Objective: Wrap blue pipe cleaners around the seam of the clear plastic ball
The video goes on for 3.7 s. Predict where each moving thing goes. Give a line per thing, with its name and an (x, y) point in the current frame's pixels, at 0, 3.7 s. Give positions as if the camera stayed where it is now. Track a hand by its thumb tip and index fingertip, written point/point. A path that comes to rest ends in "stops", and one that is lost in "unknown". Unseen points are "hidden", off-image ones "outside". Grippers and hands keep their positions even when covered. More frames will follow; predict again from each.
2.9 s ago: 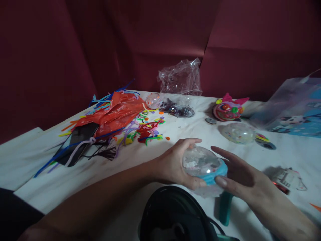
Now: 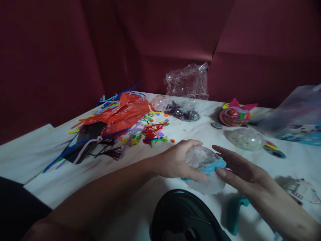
clear plastic ball with blue pipe cleaners: (205, 169) (202, 160)
left hand: (210, 185)/(202, 143) (207, 172)/(193, 139)
right hand: (215, 167)/(210, 150) (259, 180)/(241, 179)

